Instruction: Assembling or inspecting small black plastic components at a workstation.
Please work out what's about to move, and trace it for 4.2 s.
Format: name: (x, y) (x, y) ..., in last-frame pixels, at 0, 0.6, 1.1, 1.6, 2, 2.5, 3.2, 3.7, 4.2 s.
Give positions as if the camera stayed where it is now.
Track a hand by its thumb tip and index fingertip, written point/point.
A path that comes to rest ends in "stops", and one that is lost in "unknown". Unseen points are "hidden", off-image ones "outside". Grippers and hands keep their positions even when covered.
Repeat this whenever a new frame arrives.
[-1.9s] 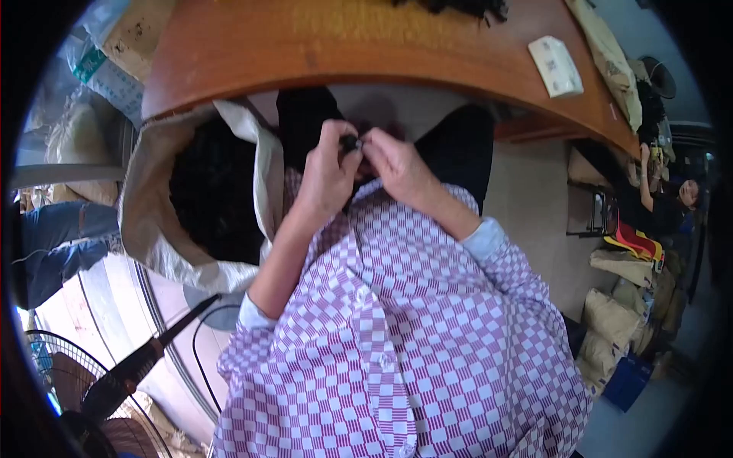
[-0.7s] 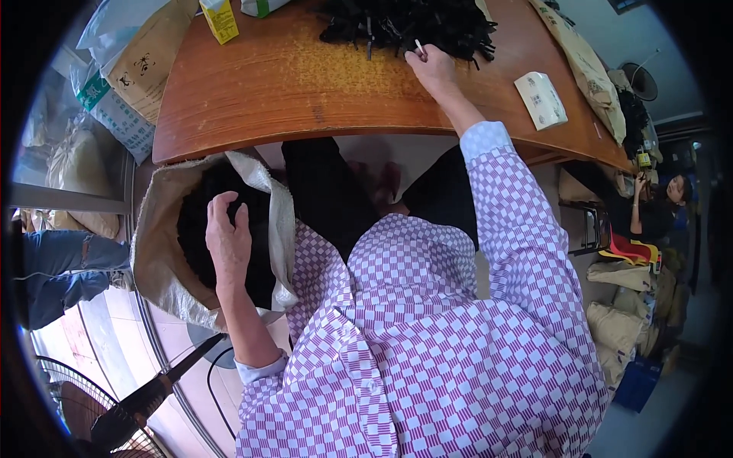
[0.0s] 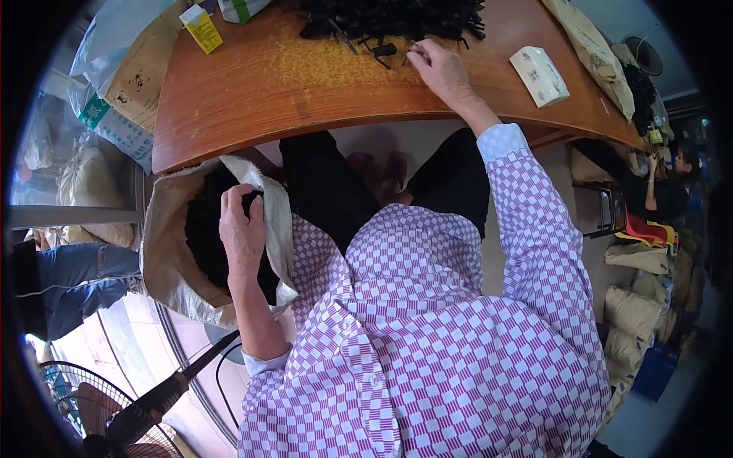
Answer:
small flat metal tool: (419, 49) (397, 97) (395, 134) (392, 176) (377, 174) (379, 166) (402, 161) (371, 182) (351, 174)
black plastic component with straps: (385, 50) (373, 76) (379, 162) (383, 169) (375, 174) (370, 160) (378, 182) (361, 182) (343, 180)
left hand: (255, 200)/(247, 188) (309, 151)/(323, 137) (360, 166)/(373, 148) (385, 184)/(381, 156) (377, 186)/(376, 161) (367, 175)/(363, 152) (376, 186)/(378, 163) (369, 192)/(364, 172) (346, 190)/(339, 170)
right hand: (411, 54)/(418, 50) (393, 103)/(396, 97) (394, 192)/(395, 184) (403, 178)/(387, 162) (384, 178)/(371, 164) (384, 172)/(373, 159) (391, 176)/(385, 179) (377, 185)/(367, 192) (354, 180)/(348, 182)

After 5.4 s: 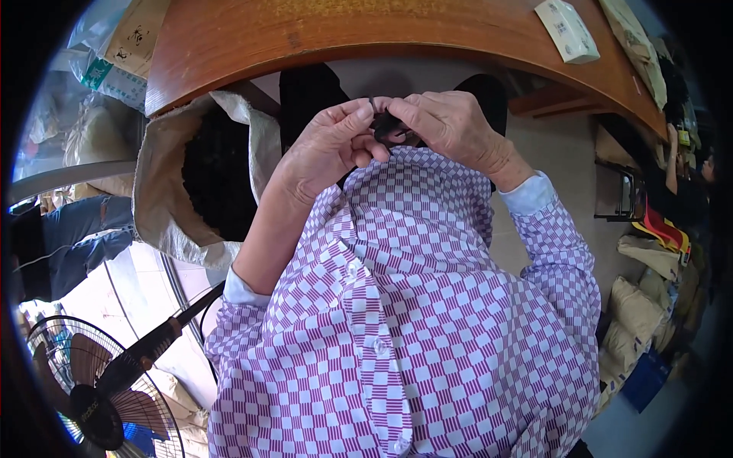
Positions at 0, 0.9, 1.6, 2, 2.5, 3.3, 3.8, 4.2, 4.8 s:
small flat metal tool: hidden (368, 108) (395, 97) (402, 97) (377, 104) (318, 100) outside hidden hidden
black plastic component with straps: (386, 124) (365, 105) (341, 101) (379, 119) (360, 117) (303, 106) hidden hidden hidden
black plastic component with straps: hidden hidden hidden hidden hidden hidden hidden (340, 31) (376, 102)
left hand: (364, 103)/(387, 106) (365, 118)/(366, 94) (339, 103)/(337, 79) (369, 119)/(379, 95) (368, 133)/(368, 106) (315, 115)/(304, 94) (213, 140)/(202, 126) (318, 61)/(325, 50) (378, 117)/(371, 95)
right hand: (407, 120)/(394, 102) (374, 110)/(360, 99) (379, 110)/(370, 103) (390, 110)/(383, 109) (378, 115)/(371, 127) (318, 103)/(313, 111) outside (363, 56)/(360, 46) (397, 123)/(386, 110)

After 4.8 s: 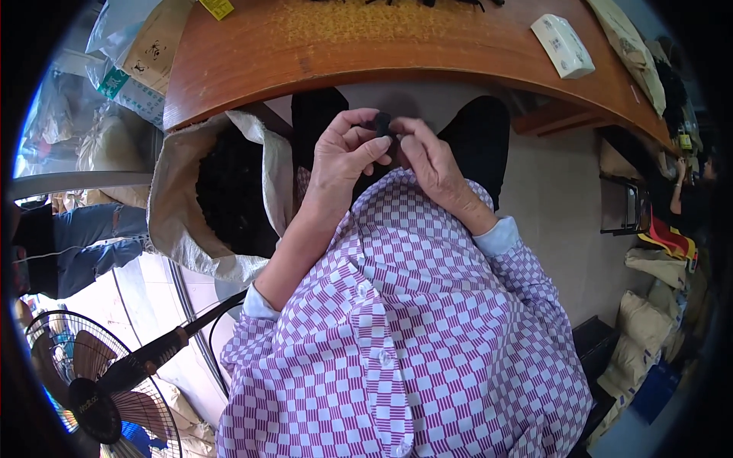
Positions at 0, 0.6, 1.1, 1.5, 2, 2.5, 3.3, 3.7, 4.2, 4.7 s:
small flat metal tool: hidden (379, 132) (376, 131) (408, 118) (397, 129) (370, 136) outside (414, 51) (406, 122) (385, 139)
black plastic component with straps: (383, 124) (376, 130) (370, 130) (365, 125) (375, 145) (360, 136) hidden hidden hidden hidden
black plastic component with straps: hidden hidden hidden hidden hidden hidden hidden (377, 39) (384, 132) (375, 138)
left hand: (384, 138)/(379, 118) (381, 145)/(378, 121) (369, 140)/(367, 119) (359, 128)/(361, 108) (384, 157)/(385, 127) (367, 147)/(362, 128) (221, 158)/(201, 142) (352, 102)/(320, 50) (384, 146)/(381, 118) (383, 150)/(378, 129)
right hand: (402, 144)/(392, 132) (385, 134)/(372, 122) (381, 133)/(369, 124) (394, 128)/(387, 126) (385, 142)/(381, 144) (373, 140)/(368, 148) outside/(436, 2) (405, 60)/(412, 74) (403, 131)/(399, 149) (390, 142)/(384, 147)

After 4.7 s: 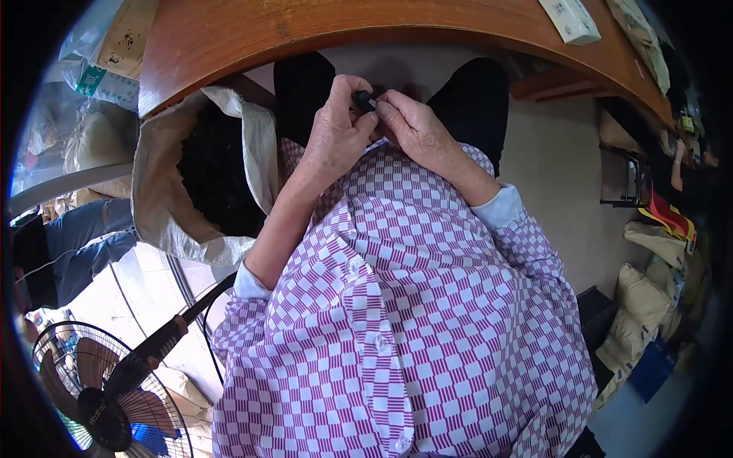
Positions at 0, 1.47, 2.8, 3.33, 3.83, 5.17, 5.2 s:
small flat metal tool: (373, 103) (397, 83) hidden outside (385, 53) (345, 97) (344, 95)
black plastic component with straps: hidden hidden hidden hidden (345, 59) (339, 102) (339, 100)
left hand: (372, 115)/(365, 93) (378, 114)/(386, 88) (200, 128)/(190, 111) (219, 112)/(205, 93) (365, 80)/(338, 26) (347, 111)/(341, 93) (346, 110)/(340, 92)
right hand: (379, 106)/(373, 112) (381, 94)/(373, 93) outside outside (377, 63)/(384, 81) (351, 102)/(352, 108) (350, 101)/(351, 105)

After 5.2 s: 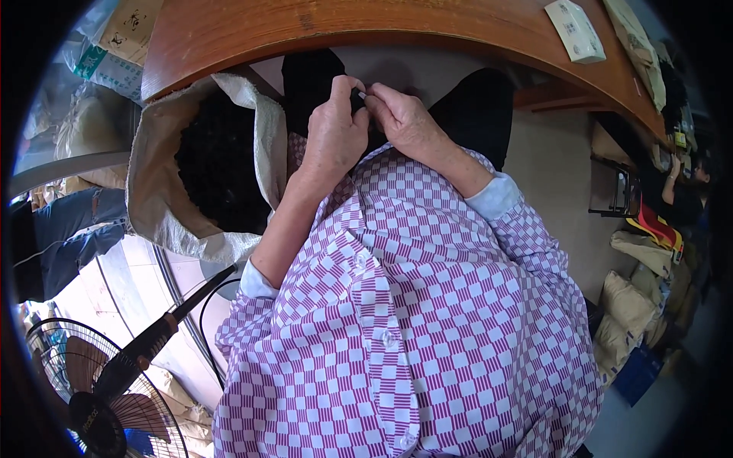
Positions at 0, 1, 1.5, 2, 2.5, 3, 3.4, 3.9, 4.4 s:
small flat metal tool: (362, 95) (381, 87) (391, 83) (360, 83) (323, 88) (335, 74) (332, 71) hidden hidden
black plastic component with straps: (356, 100) (385, 115) (369, 107) (356, 81) (322, 90) (331, 71) (330, 71) hidden hidden
left hand: (362, 110)/(358, 91) (382, 105)/(401, 85) (375, 113)/(380, 83) (357, 95)/(357, 66) (325, 103)/(324, 71) (332, 88)/(329, 58) (330, 85)/(328, 53) (202, 118)/(183, 103) (346, 64)/(309, 20)
right hand: (368, 101)/(367, 106) (404, 100)/(378, 95) (375, 95)/(367, 95) (368, 84)/(349, 79) (330, 86)/(314, 85) (341, 76)/(323, 81) (337, 70)/(324, 76) outside outside

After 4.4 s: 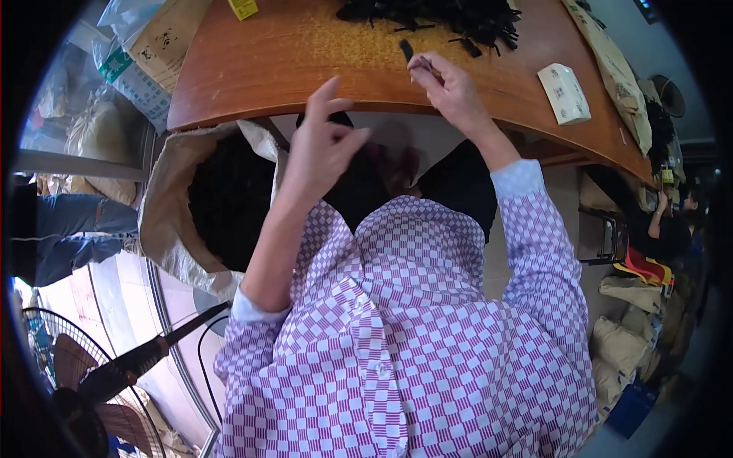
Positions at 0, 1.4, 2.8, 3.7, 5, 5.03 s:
small flat metal tool: hidden (394, 162) (421, 162) (369, 147) hidden hidden
black plastic component with straps: (407, 49) (387, 162) (398, 179) (363, 156) hidden hidden
black plastic component with straps: (471, 47) (471, 47) (471, 47) (471, 47) (401, 195) (402, 196)
left hand: (361, 132)/(332, 85) (390, 175)/(388, 153) (405, 188)/(415, 163) (364, 164)/(368, 137) (387, 179)/(415, 181) (390, 180)/(416, 180)
right hand: (416, 72)/(413, 66) (398, 166)/(393, 168) (409, 170)/(401, 171) (374, 146)/(363, 139) (417, 201)/(400, 181) (418, 200)/(402, 181)

